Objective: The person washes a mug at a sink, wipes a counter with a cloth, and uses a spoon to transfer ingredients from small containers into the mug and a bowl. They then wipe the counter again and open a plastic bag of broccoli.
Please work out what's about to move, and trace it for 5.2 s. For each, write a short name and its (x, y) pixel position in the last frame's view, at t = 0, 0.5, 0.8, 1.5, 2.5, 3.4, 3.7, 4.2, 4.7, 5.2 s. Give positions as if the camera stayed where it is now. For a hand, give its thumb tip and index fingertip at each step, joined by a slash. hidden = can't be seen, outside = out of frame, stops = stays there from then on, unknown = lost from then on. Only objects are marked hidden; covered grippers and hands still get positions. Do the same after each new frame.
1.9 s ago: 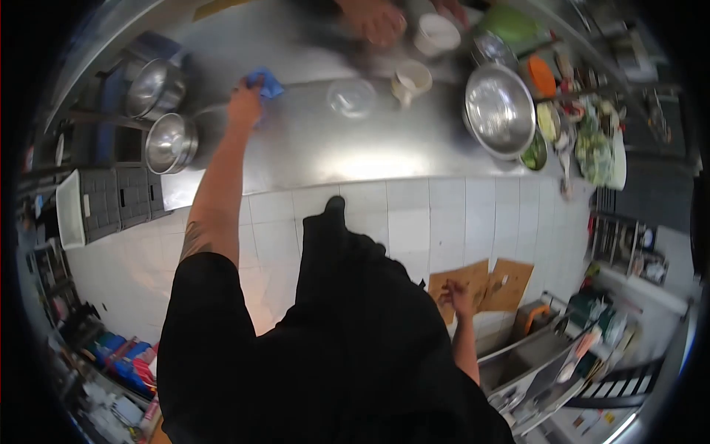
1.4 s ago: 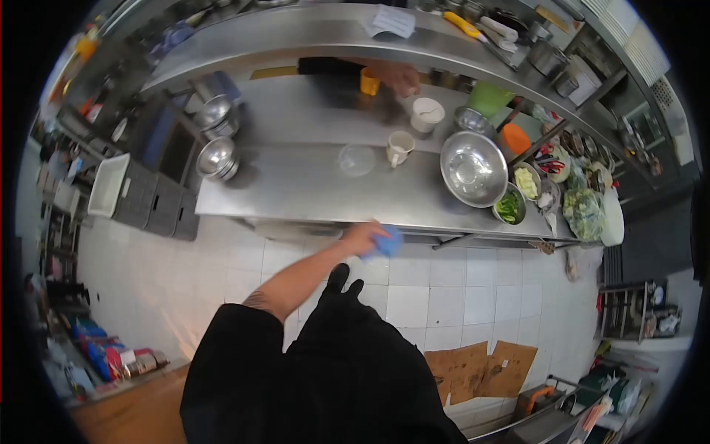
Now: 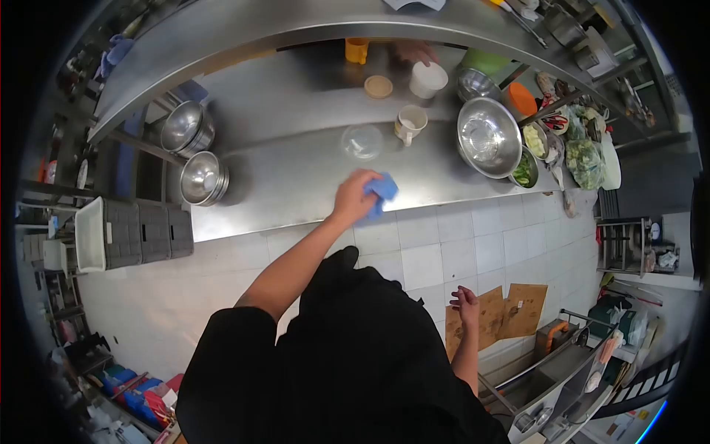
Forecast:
blue cloth: (379, 192) (365, 187) (365, 187) (365, 187) (403, 198) (460, 235) (299, 195) (420, 200) (436, 230) (319, 152)
clear plastic lid: (362, 141) (363, 142) (351, 134) (354, 94) hidden hidden hidden hidden hidden hidden
left hand: (382, 199)/(384, 179) (363, 136)/(346, 120) (353, 133)/(339, 121) (364, 138)/(356, 127) (402, 206)/(413, 198) (474, 238)/(478, 230) (307, 211)/(295, 210) (421, 199)/(423, 200) (461, 223)/(458, 221) (373, 180)/(337, 187)
right hand: (458, 290)/(456, 287) (436, 326)/(434, 326) (438, 328)/(435, 327) (438, 333)/(434, 333) (431, 336)/(428, 335) (481, 358)/(476, 360) (483, 361)/(479, 362) (515, 333)/(510, 335) (530, 306)/(526, 308) (560, 283)/(557, 285)

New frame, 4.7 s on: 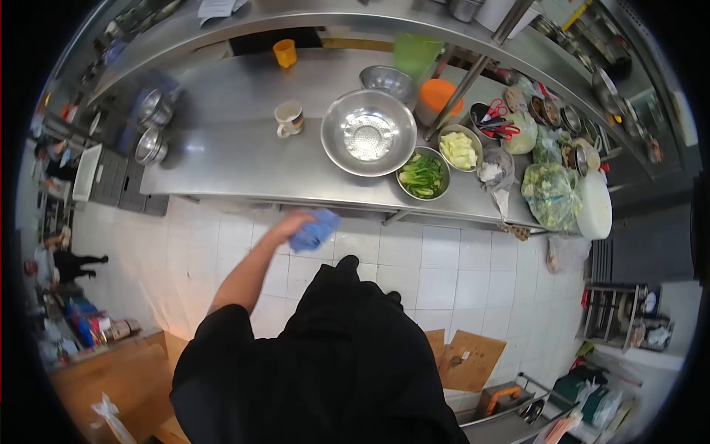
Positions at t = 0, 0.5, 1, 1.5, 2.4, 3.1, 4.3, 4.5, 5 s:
blue cloth: (314, 230) (214, 137) (249, 153) stops
white patterned mug: (290, 118) (290, 118) (290, 118) (290, 118) (294, 77) hidden (296, 80) stops
left hand: (314, 220)/(319, 219) (211, 156)/(189, 158) (325, 309)/(321, 306) (281, 145)/(279, 145) (297, 93)/(298, 94) (359, 307)/(357, 313) (539, 224)/(544, 222) (567, 208)/(570, 206) (579, 205)/(582, 200)
right hand: (425, 354)/(422, 355) (491, 339)/(487, 341) (463, 354)/(459, 353) (469, 326)/(466, 325) (477, 311)/(472, 311) (493, 297)/(490, 299) (547, 260)/(545, 257) (554, 252)/(552, 248) (512, 339)/(509, 341)

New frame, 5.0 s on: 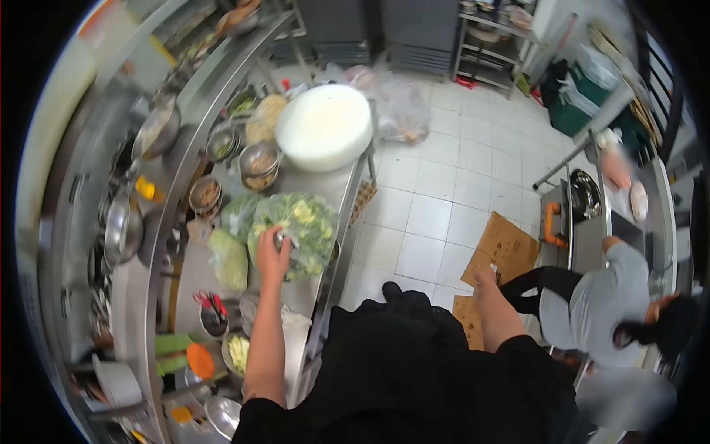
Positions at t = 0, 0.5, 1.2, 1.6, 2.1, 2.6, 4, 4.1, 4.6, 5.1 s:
left hand: (285, 239)/(279, 229) (317, 307)/(308, 292) (322, 412)/(322, 409) outside outside outside outside stops
right hand: (475, 271)/(476, 273) (447, 364)/(447, 368) (414, 422)/(418, 407) (451, 442)/(454, 436) (460, 443)/(461, 442) outside (446, 427)/(450, 416) (440, 434)/(442, 424) outside (474, 441)/(483, 432)

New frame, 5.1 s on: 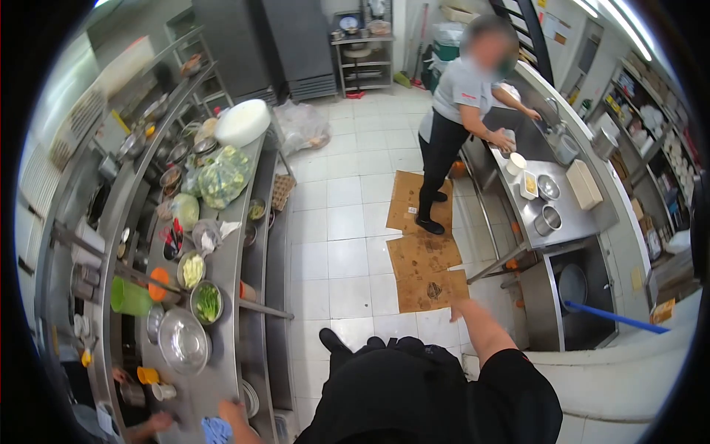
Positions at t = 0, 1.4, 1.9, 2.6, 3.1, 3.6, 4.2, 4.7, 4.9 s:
blue cloth: (216, 431) (216, 431) (216, 431) (216, 431) (216, 431) (216, 431) (216, 431) (203, 412) (200, 412)
left hand: (242, 406)/(228, 405) (241, 405)/(229, 405) (241, 403)/(230, 403) (239, 404)/(233, 404) (239, 403)/(233, 404) (239, 403)/(233, 403) (240, 407)/(235, 406) (216, 398)/(208, 395) (192, 417)/(188, 416)
right hand: (444, 317)/(451, 308) (452, 336)/(454, 339) (452, 341)/(453, 346) (452, 341)/(453, 345) (448, 339)/(450, 342) (446, 340)/(450, 345) (450, 336)/(453, 340) (416, 344)/(420, 344) (392, 366)/(397, 365)

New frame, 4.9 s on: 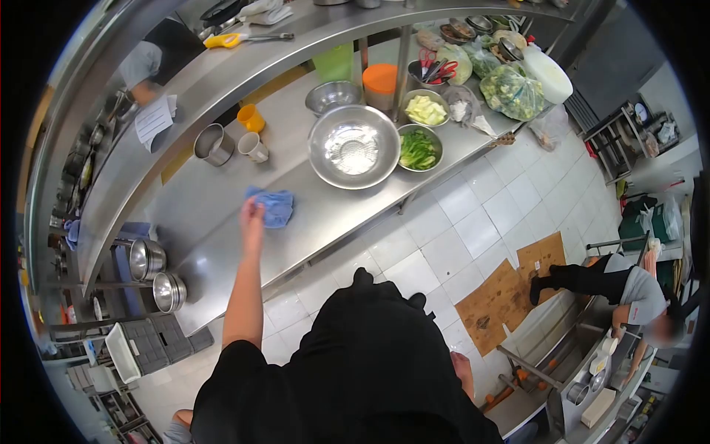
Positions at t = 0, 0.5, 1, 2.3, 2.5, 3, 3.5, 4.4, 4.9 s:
blue cloth: (272, 206) (287, 208) (329, 207) hidden hidden hidden hidden (411, 138) (411, 138)
grey and white rag: (466, 108) (466, 108) (466, 108) (478, 109) (478, 109) (488, 106) stops
left hand: (263, 206)/(258, 198) (296, 215)/(283, 200) (348, 224)/(331, 206) (483, 105)/(488, 98) (480, 102)/(485, 95) (490, 97)/(487, 80) (483, 114)/(487, 109) (529, 77)/(528, 81) (528, 77)/(527, 79)
right hand: (452, 352)/(450, 353) (452, 344)/(449, 346) (485, 336)/(481, 337) (531, 248)/(527, 252) (538, 236)/(534, 240) (540, 206)/(538, 211) (543, 140)/(542, 140) (542, 87)/(538, 85) (532, 77)/(532, 81)

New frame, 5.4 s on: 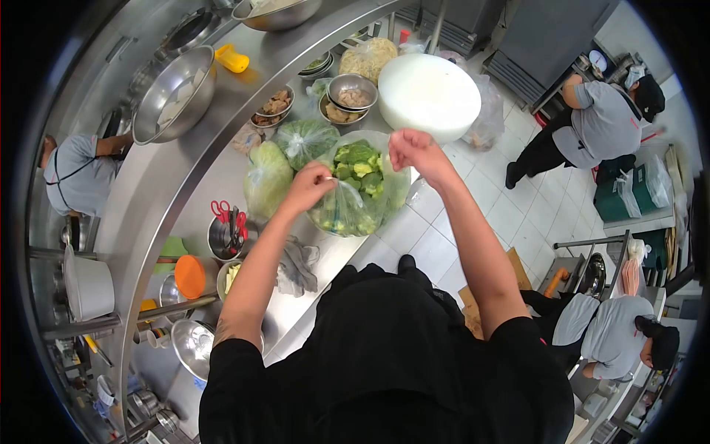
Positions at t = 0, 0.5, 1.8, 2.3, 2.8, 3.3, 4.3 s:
plastic bag of broccoli: (355, 185) (346, 194) (321, 207) stops
left hand: (335, 184)/(327, 184) (309, 226)/(291, 233) (277, 178)/(265, 164) (341, 184)/(344, 169) (254, 140)/(237, 134) (256, 134)/(232, 133) (237, 128)/(239, 130)
right hand: (391, 143)/(392, 147) (378, 187)/(396, 159) (435, 247)/(436, 240) (461, 307)/(460, 312) (481, 279)/(479, 279) (418, 375)/(418, 377) (441, 348)/(441, 349)

